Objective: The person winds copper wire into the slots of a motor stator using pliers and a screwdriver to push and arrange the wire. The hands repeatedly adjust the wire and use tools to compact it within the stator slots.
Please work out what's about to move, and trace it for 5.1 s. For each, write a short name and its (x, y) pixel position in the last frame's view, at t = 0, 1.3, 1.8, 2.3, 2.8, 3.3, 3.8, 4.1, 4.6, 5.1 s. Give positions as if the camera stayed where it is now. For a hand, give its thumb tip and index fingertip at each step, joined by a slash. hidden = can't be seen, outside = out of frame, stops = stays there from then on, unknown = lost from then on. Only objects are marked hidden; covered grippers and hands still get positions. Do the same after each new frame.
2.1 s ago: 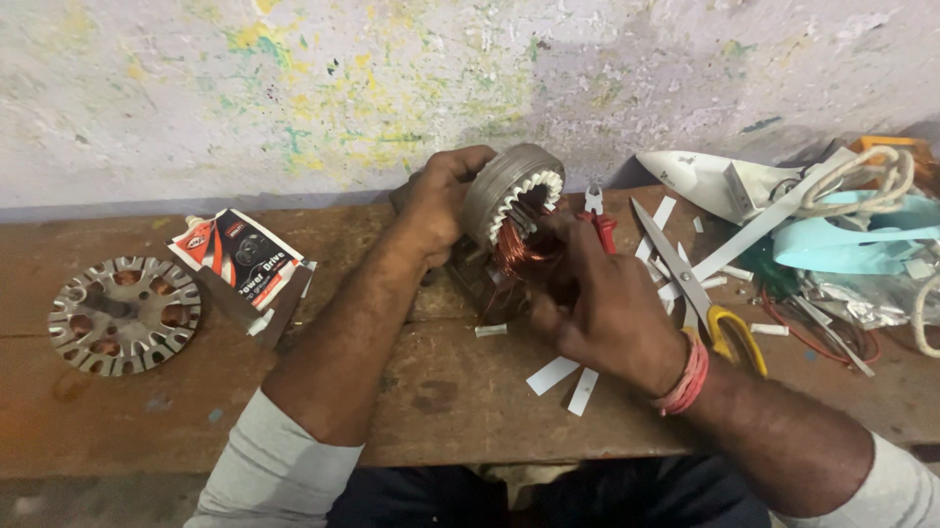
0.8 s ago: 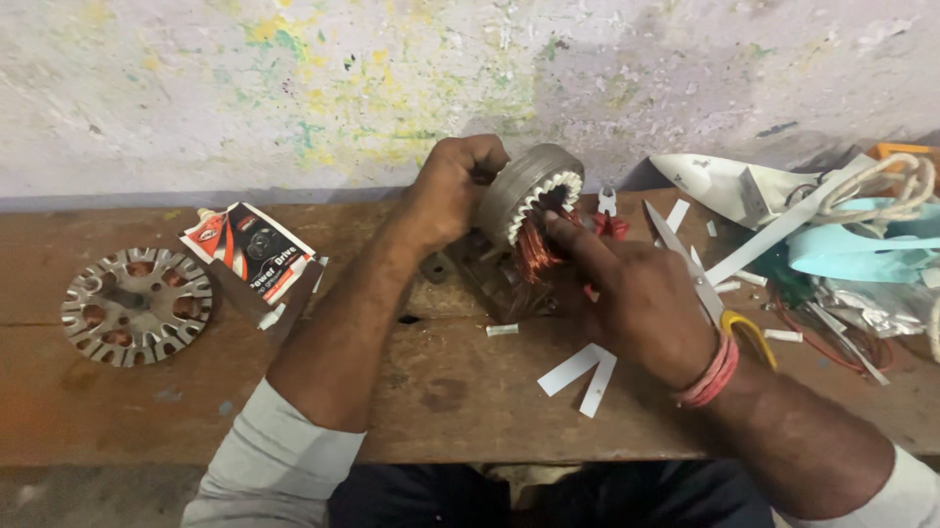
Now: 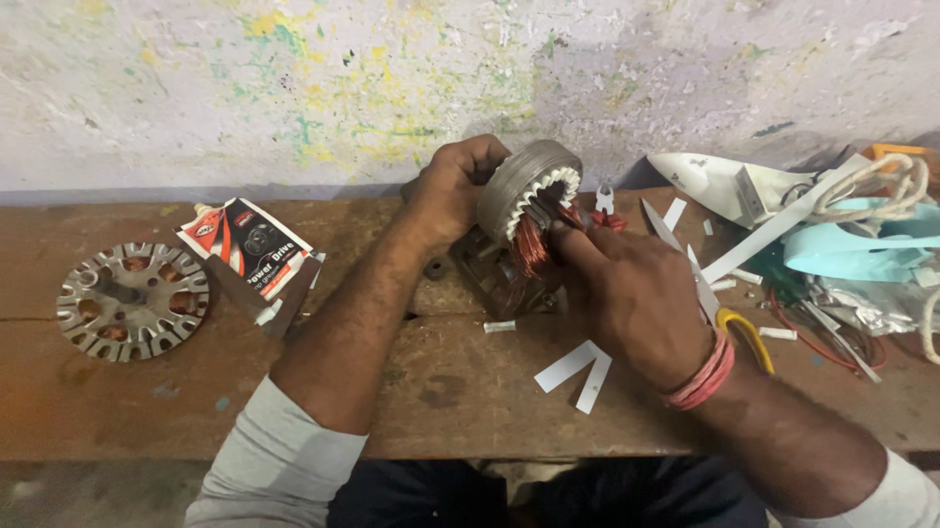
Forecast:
left hand: (523, 194)/(521, 175) (517, 194)/(529, 158) (499, 171)/(514, 181) (502, 175)/(505, 167) (514, 182)/(530, 175) (515, 203)/(525, 176) (519, 177)/(539, 165) (516, 169)/(535, 171) (516, 169)/(536, 161) (519, 182)/(529, 173)
right hand: (563, 276)/(555, 236) (570, 264)/(560, 226) (572, 267)/(557, 224) (565, 271)/(557, 228) (572, 267)/(563, 229) (570, 272)/(563, 232) (567, 273)/(562, 236) (566, 273)/(562, 239) (565, 275)/(563, 230) (549, 268)/(535, 208)

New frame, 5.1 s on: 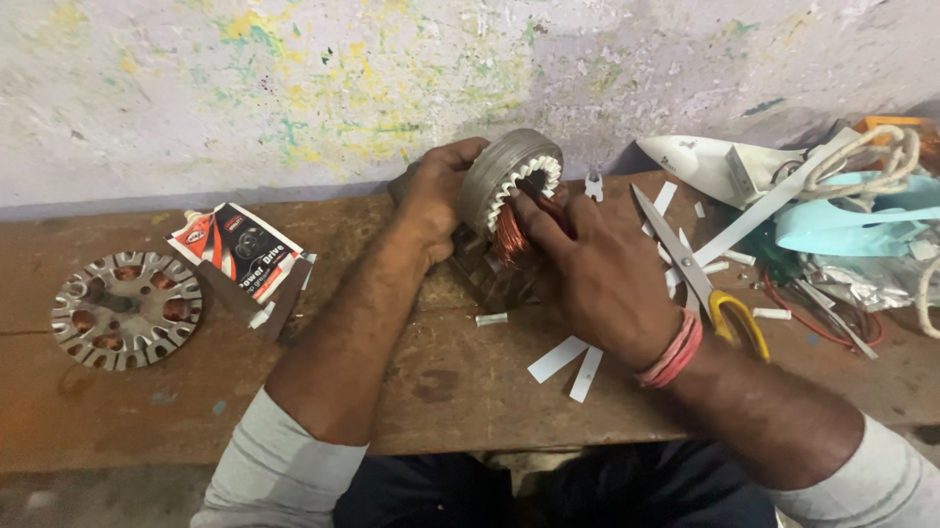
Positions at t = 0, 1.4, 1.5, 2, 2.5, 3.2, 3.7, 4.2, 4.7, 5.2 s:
left hand: (502, 171)/(512, 161) (513, 174)/(532, 154) (522, 194)/(537, 157) (497, 167)/(519, 155) (478, 158)/(502, 154) (491, 172)/(508, 138) (501, 178)/(512, 147) (498, 180)/(502, 154) stops
right hand: (532, 256)/(514, 196) (539, 257)/(534, 218) (548, 257)/(533, 214) (561, 253)/(547, 216) (543, 264)/(541, 220) (556, 254)/(539, 223) (551, 259)/(536, 226) (552, 258)/(534, 211) (548, 257)/(518, 199) (539, 261)/(533, 224)

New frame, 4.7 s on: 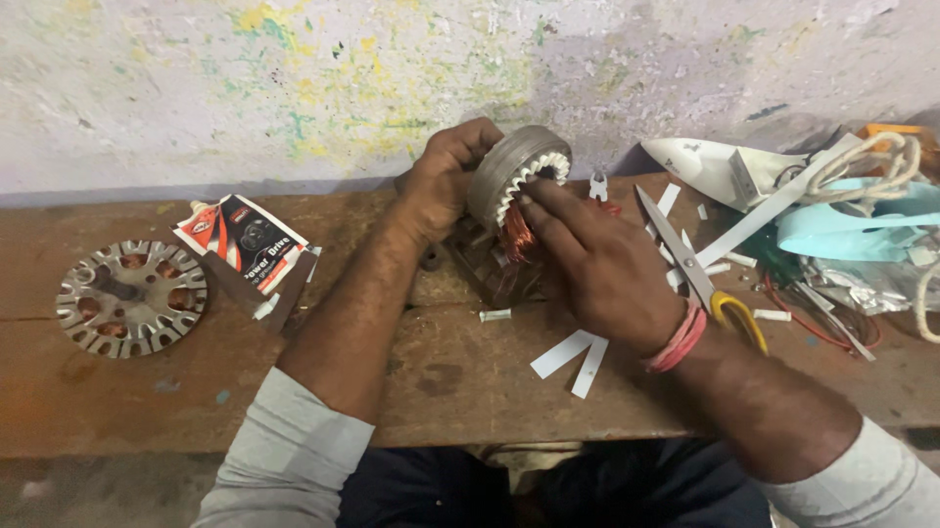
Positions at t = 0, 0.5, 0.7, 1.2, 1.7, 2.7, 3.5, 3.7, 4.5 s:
left hand: (510, 180)/(510, 156) (504, 179)/(514, 156) (509, 180)/(503, 170) (515, 188)/(516, 154) (506, 183)/(521, 152) (509, 188)/(529, 158) (531, 188)/(547, 163) (532, 190)/(540, 165) (537, 197)/(536, 152)
right hand: (554, 253)/(526, 196) (545, 257)/(542, 220) (541, 259)/(545, 228) (571, 277)/(542, 209) (531, 289)/(537, 192) (554, 291)/(555, 205) (585, 257)/(551, 212) (590, 257)/(551, 211) (578, 253)/(541, 206)

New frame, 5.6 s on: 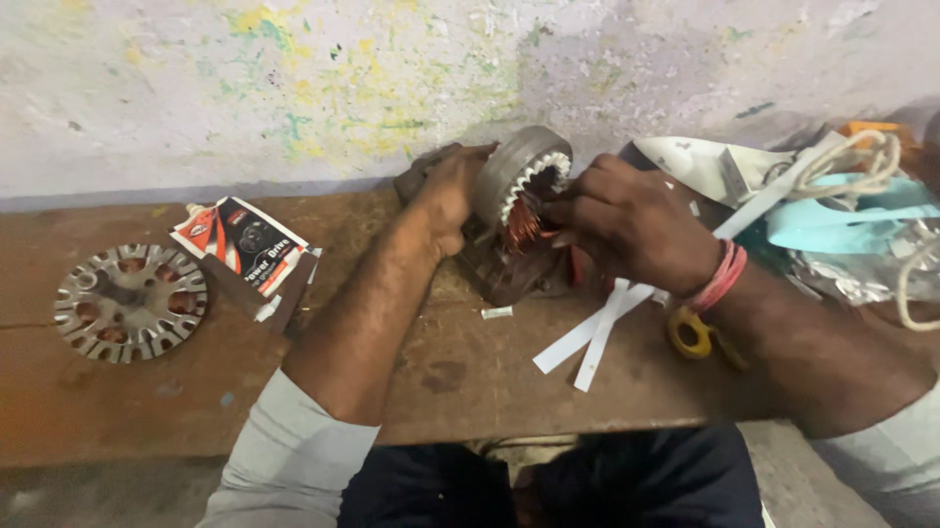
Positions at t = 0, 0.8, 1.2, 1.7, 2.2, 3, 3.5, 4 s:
left hand: (492, 155)/(510, 151) (493, 186)/(499, 149) (514, 188)/(533, 156) (496, 186)/(519, 162) (495, 187)/(514, 161) (501, 175)/(509, 153) (500, 183)/(498, 174) (510, 185)/(505, 172)
right hand: (568, 242)/(550, 212) (564, 248)/(554, 213) (571, 242)/(566, 206) (565, 244)/(571, 209) (566, 257)/(573, 208) (549, 269)/(534, 193) (541, 261)/(547, 207) (545, 261)/(546, 209)

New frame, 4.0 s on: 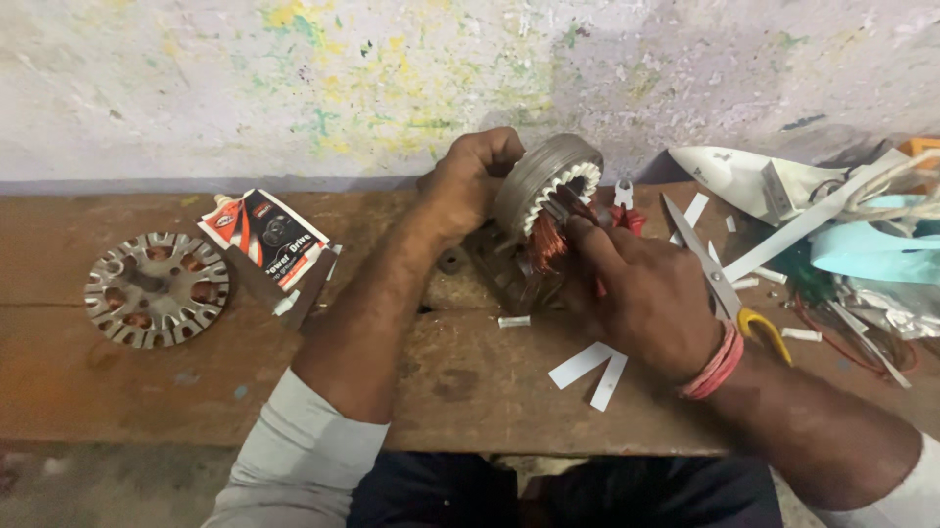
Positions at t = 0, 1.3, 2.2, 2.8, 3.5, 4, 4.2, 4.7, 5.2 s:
left hand: (536, 190)/(531, 176) (524, 171)/(538, 166) (518, 193)/(530, 174) (515, 188)/(538, 170) (526, 169)/(533, 168) (534, 192)/(549, 162) (527, 201)/(552, 148) (529, 203)/(550, 186) (533, 200)/(549, 181)
right hand: (568, 273)/(572, 220) (584, 267)/(582, 204) (578, 274)/(579, 209) (575, 276)/(578, 192) (576, 280)/(564, 206) (592, 269)/(598, 215) (590, 272)/(596, 212) (593, 277)/(595, 234) (594, 274)/(592, 239)

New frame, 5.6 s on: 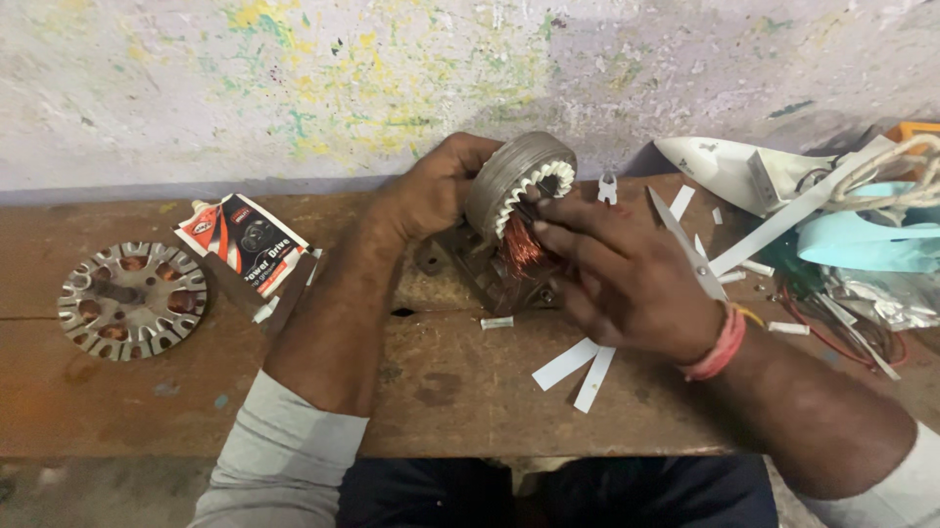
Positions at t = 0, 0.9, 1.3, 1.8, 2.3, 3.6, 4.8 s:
left hand: (518, 202)/(538, 183) (510, 187)/(517, 167) (484, 179)/(510, 173) (495, 188)/(511, 170) (508, 178)/(516, 165) (510, 191)/(518, 165) (517, 184)/(514, 161)
right hand: (557, 280)/(543, 230) (555, 267)/(553, 238) (571, 264)/(552, 234) (566, 259)/(550, 239) (565, 262)/(567, 254) (551, 278)/(527, 209) (544, 279)/(542, 237)

